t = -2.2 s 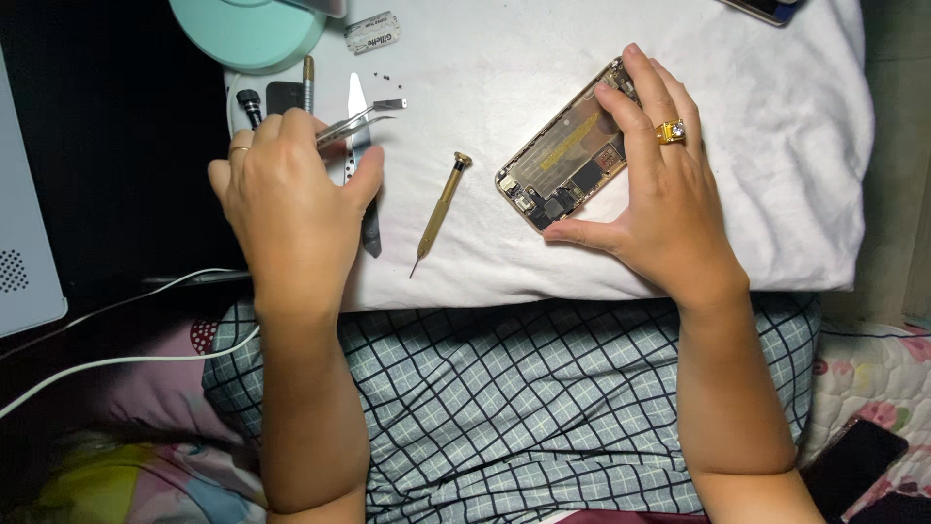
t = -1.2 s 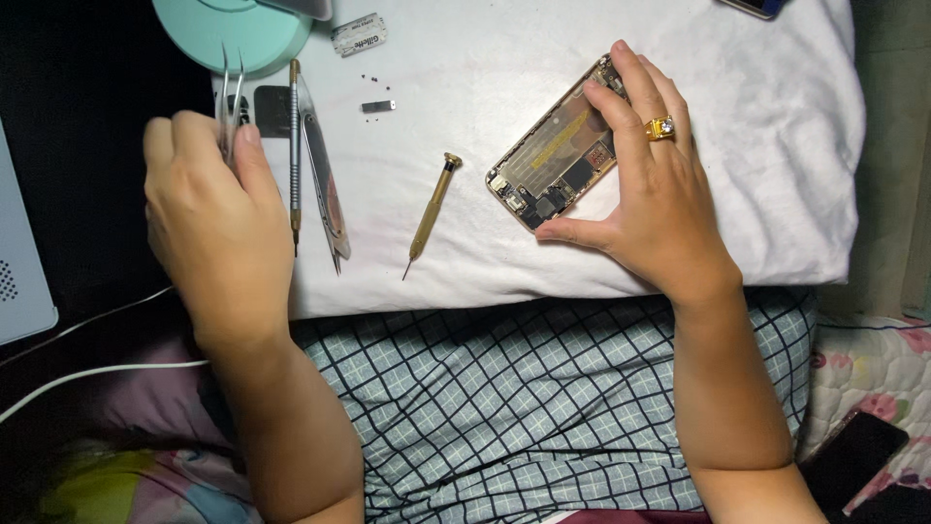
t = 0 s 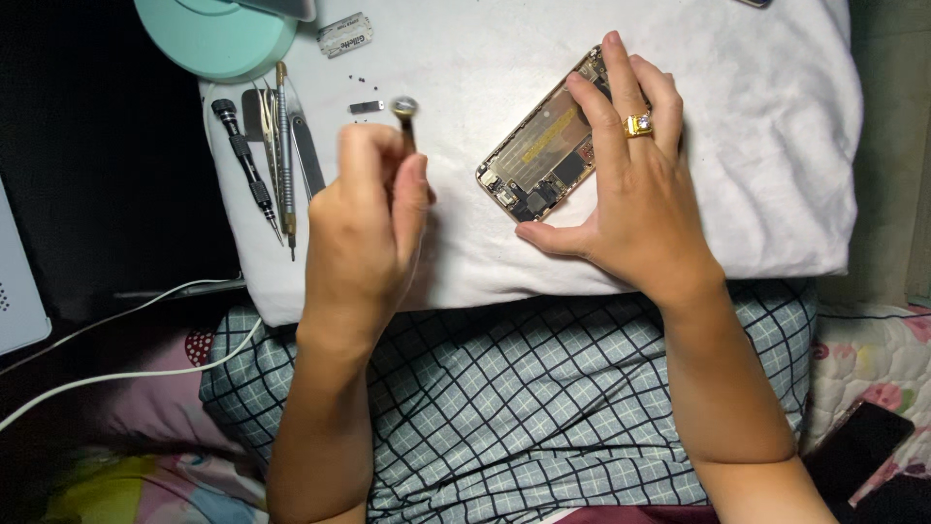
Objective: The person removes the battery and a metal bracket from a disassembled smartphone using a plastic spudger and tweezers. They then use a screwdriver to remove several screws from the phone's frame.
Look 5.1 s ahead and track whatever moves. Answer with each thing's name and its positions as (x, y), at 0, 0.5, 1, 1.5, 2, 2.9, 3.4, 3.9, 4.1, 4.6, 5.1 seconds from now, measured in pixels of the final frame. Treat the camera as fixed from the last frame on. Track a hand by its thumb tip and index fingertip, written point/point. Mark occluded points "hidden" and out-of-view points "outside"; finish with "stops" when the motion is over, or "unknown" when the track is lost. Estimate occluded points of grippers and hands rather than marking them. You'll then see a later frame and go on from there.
gold screwdriver: (409, 141) (469, 164) (474, 161) hidden hidden (470, 151) (287, 92) (304, 92) (301, 93) (299, 107) (486, 189)
left hand: (420, 166)/(403, 162) (479, 172)/(451, 142) (479, 172)/(467, 137) (487, 161)/(486, 127) (483, 160)/(491, 114) (475, 164)/(455, 109) (318, 106)/(300, 87) (327, 111)/(314, 88) (325, 111)/(304, 79) (334, 117)/(312, 93) (495, 194)/(506, 183)
right hand: (520, 229)/(573, 81) (517, 225)/(569, 85) (516, 225)/(568, 88) (516, 226)/(566, 90) (511, 226)/(565, 89) (515, 225)/(566, 89) (522, 228)/(565, 88) (522, 227)/(566, 87) (523, 229)/(565, 88) (521, 232)/(561, 92) (516, 216)/(529, 203)

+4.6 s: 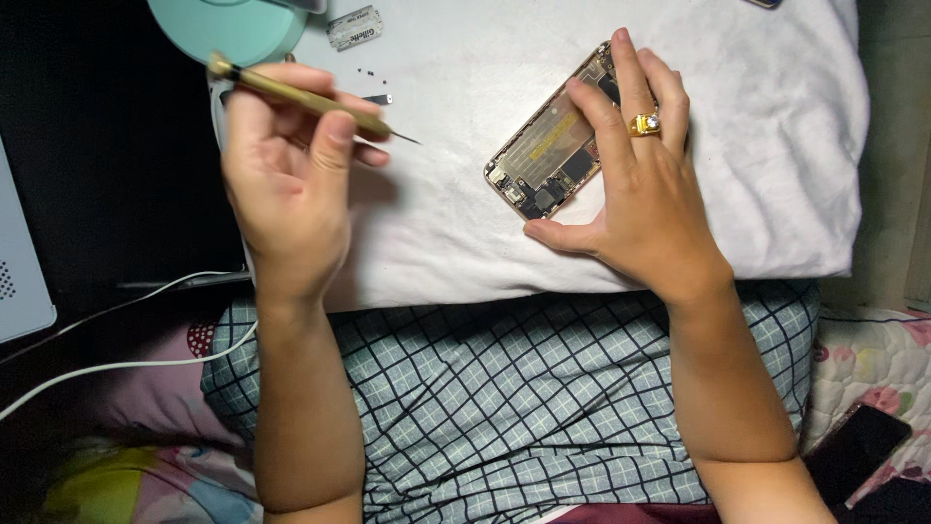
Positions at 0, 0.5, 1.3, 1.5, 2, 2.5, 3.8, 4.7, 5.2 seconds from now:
gold screwdriver: (311, 100) (496, 186) (478, 148) (485, 152) hidden hidden hidden hidden (432, 128)
left hand: (346, 111)/(324, 86) (506, 190)/(516, 179) (483, 162)/(455, 134) (483, 164)/(464, 136) (525, 194)/(514, 146) (507, 171)/(520, 141) (503, 170)/(526, 140) (499, 167)/(502, 124) (463, 160)/(401, 89)
right hand: (527, 229)/(571, 90) (525, 212)/(537, 200) (514, 234)/(565, 86) (513, 232)/(568, 82) (511, 228)/(571, 82) (517, 225)/(568, 84) (520, 230)/(546, 97) stops

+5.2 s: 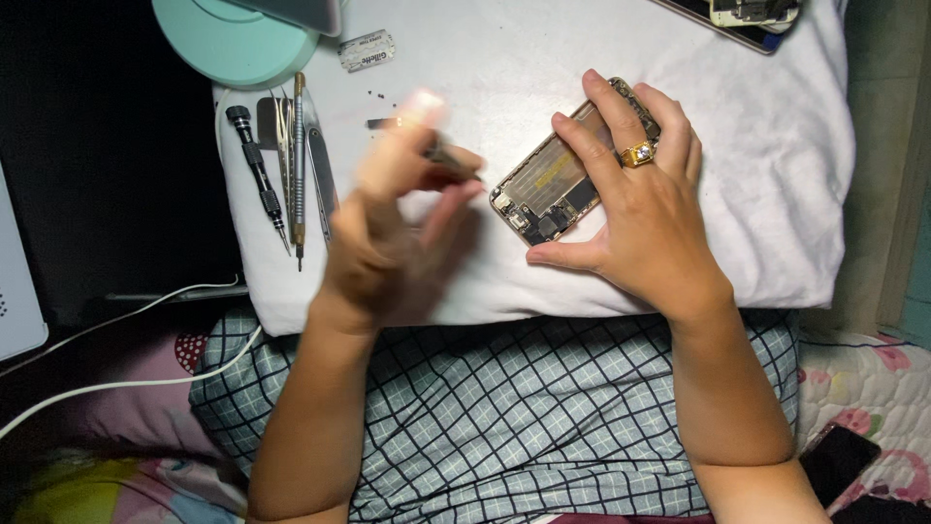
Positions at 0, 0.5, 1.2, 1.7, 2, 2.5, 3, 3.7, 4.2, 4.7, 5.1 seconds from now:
gold screwdriver: (445, 156) (504, 186) (502, 190) (501, 194) (500, 196) (338, 122) (349, 113) (330, 113) (347, 113) (326, 120) hidden
left hand: (472, 185)/(420, 120) (499, 202)/(504, 156) (506, 200)/(517, 152) (507, 206)/(526, 161) (494, 201)/(487, 168) (359, 131)/(334, 98) (362, 132)/(339, 91) (346, 123)/(334, 108) (361, 129)/(336, 89) (344, 126)/(329, 108) (490, 209)/(474, 191)

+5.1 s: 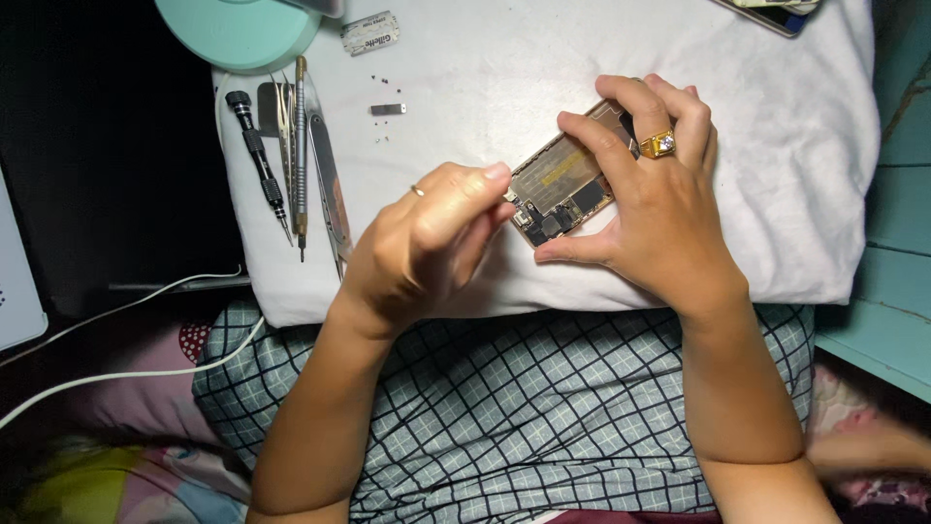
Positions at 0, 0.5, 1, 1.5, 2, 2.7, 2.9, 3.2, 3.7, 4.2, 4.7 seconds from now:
gold screwdriver: hidden hidden hidden hidden hidden hidden (492, 181) (357, 117) (346, 96) (350, 102) (457, 209)
left hand: (498, 200)/(482, 181) (506, 202)/(521, 183) (513, 209)/(542, 198) (512, 206)/(542, 182) (514, 212)/(546, 177) (496, 193)/(501, 160) (488, 192)/(471, 152) (390, 133)/(341, 68) (364, 110)/(350, 83) (364, 113)/(349, 86) (453, 228)/(444, 221)

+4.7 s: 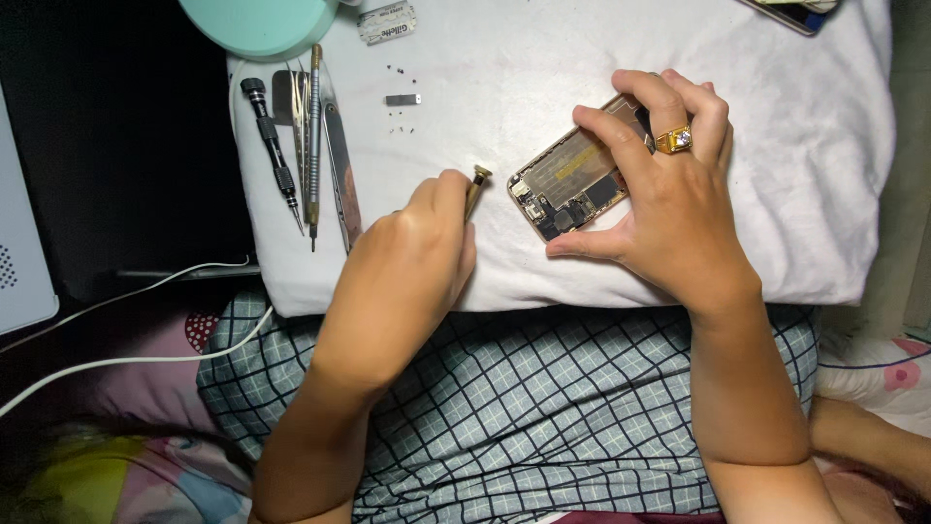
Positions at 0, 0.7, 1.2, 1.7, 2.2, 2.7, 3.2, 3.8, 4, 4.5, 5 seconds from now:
gold screwdriver: (471, 201) (463, 226) stops
curved metal tweezers: (300, 130) (304, 123) (291, 155) (495, 190) (495, 195) (498, 196) (446, 169) (388, 139) stops
tiny dark phone part: hidden hidden hidden hidden hidden (525, 199) (479, 166) (424, 128) stops
left hand: (466, 220)/(457, 213) (300, 142)/(287, 153) (293, 129)/(290, 135) (478, 193)/(469, 191) (479, 192)/(469, 195) (480, 191)/(468, 197) (461, 177)/(444, 179) (378, 146)/(364, 150) stops

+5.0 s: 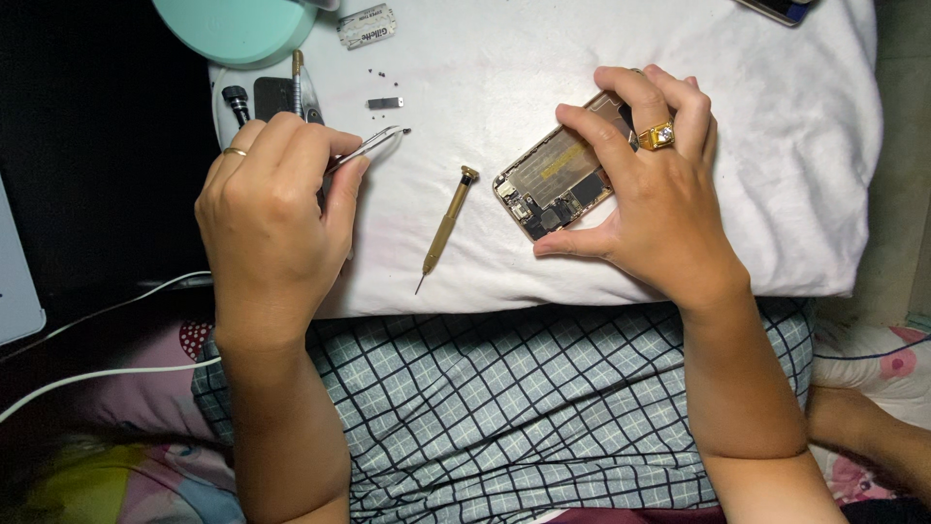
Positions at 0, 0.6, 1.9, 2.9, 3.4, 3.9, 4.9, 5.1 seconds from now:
gold screwdriver: (447, 227) (447, 227) (466, 182) hidden hidden hidden hidden (518, 202)
curved metal tweezers: (362, 148) (266, 146) (296, 156) stops
left hand: (359, 156)/(343, 157) (267, 146)/(244, 150) (490, 200)/(454, 154) (533, 228)/(553, 203) (526, 211)/(541, 187) (523, 211)/(545, 187) (511, 206)/(530, 172) (505, 206)/(510, 178)
right hand: (529, 255)/(564, 118) (532, 254)/(568, 121) (534, 247)/(559, 117) (529, 233)/(557, 120) (533, 241)/(557, 121) stops

